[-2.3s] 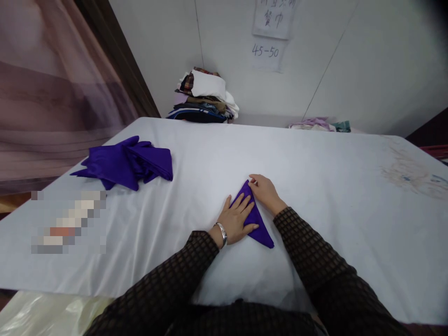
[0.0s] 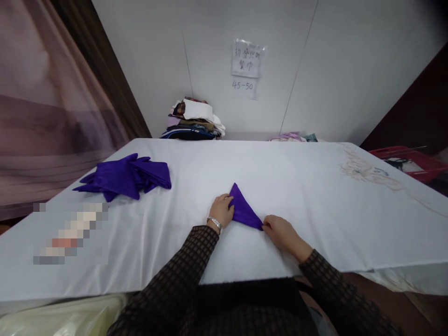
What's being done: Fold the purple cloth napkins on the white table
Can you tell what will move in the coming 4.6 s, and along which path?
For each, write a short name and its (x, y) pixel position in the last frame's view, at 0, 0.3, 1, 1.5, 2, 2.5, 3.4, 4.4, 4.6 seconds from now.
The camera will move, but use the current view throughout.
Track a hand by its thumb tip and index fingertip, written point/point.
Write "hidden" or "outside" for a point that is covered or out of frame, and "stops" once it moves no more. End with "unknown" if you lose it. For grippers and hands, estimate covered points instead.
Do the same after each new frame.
purple triangular cloth napkin: (242, 210) (245, 210) (249, 211) (250, 215) (254, 221) stops
left hand: (232, 205)/(234, 198) (238, 210)/(238, 206) (243, 211)/(240, 205) (246, 206)/(239, 209) (256, 200)/(255, 191) (257, 202)/(257, 192) (258, 203)/(260, 193) (257, 203)/(260, 189) (257, 203)/(259, 189)
right hand: (266, 224)/(265, 227) (275, 207)/(274, 210) (279, 199)/(275, 198) (261, 192)/(263, 200) (260, 193)/(263, 200) (259, 191)/(263, 198) (260, 192)/(259, 194) (261, 190)/(257, 189) (262, 190)/(260, 192)

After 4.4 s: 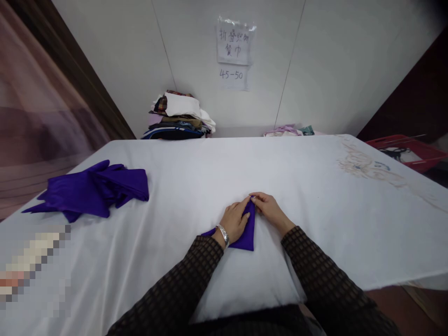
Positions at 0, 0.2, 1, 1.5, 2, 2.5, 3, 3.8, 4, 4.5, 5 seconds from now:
left hand: (248, 214)/(250, 197) (247, 214)/(250, 197) (248, 216)/(253, 209) (249, 216)/(253, 209) (248, 216)/(252, 208) (249, 216)/(253, 207) (251, 218)/(254, 208) (250, 219)/(257, 211) (251, 219)/(257, 211) (251, 219)/(257, 212) (240, 222)/(244, 210)
right hand: (252, 199)/(248, 197) (253, 198)/(251, 201) (254, 201)/(251, 203) (255, 202)/(250, 203) (255, 201)/(251, 202) (255, 201)/(250, 199) (256, 202)/(250, 201) (255, 201)/(251, 203) (254, 200)/(251, 203) (256, 205)/(250, 202) (244, 222)/(246, 203)

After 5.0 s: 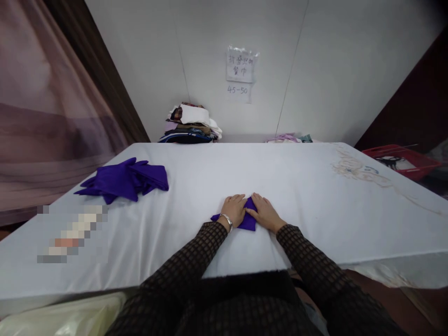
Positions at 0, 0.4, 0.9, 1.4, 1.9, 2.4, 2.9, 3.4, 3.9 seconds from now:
purple triangular cloth napkin: (246, 221) (240, 214) (239, 216) (240, 215) (240, 215) (240, 215) (243, 216) (248, 217) (247, 214)
left hand: (244, 208)/(248, 199) (204, 217)/(205, 214) (216, 219)/(216, 216) (214, 216)/(216, 221) (215, 213)/(215, 220) (211, 215)/(212, 216) (246, 223)/(241, 208) (255, 219)/(253, 203) (255, 220)/(252, 205)

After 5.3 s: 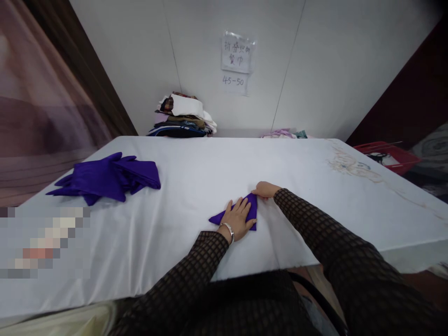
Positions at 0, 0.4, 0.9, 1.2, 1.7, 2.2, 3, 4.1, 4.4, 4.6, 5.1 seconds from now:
purple triangular cloth napkin: (249, 213) (249, 212) (249, 213) (247, 220) (247, 220) (248, 224) (240, 216) (237, 218) (239, 218) stops
right hand: (250, 193)/(259, 199) (252, 190)/(259, 193) (253, 190)/(258, 192) (252, 190)/(259, 194) (249, 191)/(259, 197) (245, 190)/(242, 186) (235, 205)/(235, 193) (235, 207)/(234, 196) stops

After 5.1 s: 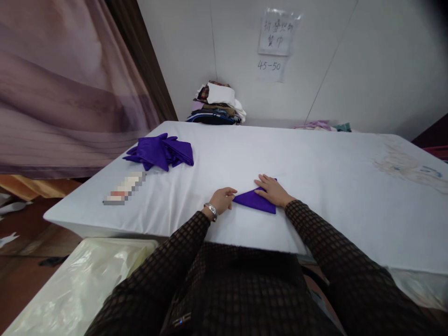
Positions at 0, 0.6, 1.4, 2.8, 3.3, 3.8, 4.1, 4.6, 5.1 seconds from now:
left hand: (233, 196)/(237, 193) (237, 197)/(238, 198) (230, 204)/(235, 195) (231, 200)/(234, 200) (230, 198)/(235, 197) (228, 196)/(233, 193) (233, 195)/(232, 199) (231, 198)/(230, 203) (263, 205)/(258, 186)

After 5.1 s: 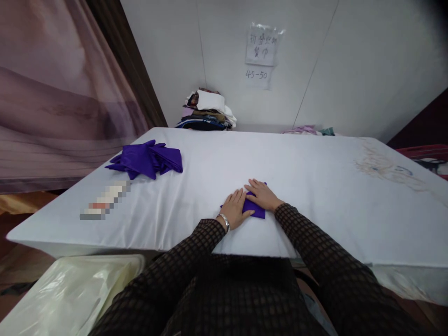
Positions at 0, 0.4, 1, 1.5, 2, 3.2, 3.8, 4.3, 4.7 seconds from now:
purple triangular cloth napkin: (253, 206) (253, 204) (253, 201) (252, 201) (251, 201) (249, 199) (252, 196) (255, 200) (252, 201)
left hand: (254, 210)/(249, 192) (252, 210)/(245, 194) (252, 210)/(245, 194) (251, 210)/(242, 195) (244, 193)/(237, 185) (250, 192)/(249, 193) (251, 191)/(250, 192) (243, 181)/(243, 182) (242, 181)/(242, 181)
right hand: (246, 196)/(244, 186) (251, 189)/(250, 180) (270, 187)/(273, 180) (257, 193)/(258, 199) (256, 194)/(255, 190) (250, 172)/(253, 175) (251, 183)/(250, 184) (246, 188)/(243, 185) (241, 180)/(239, 177)

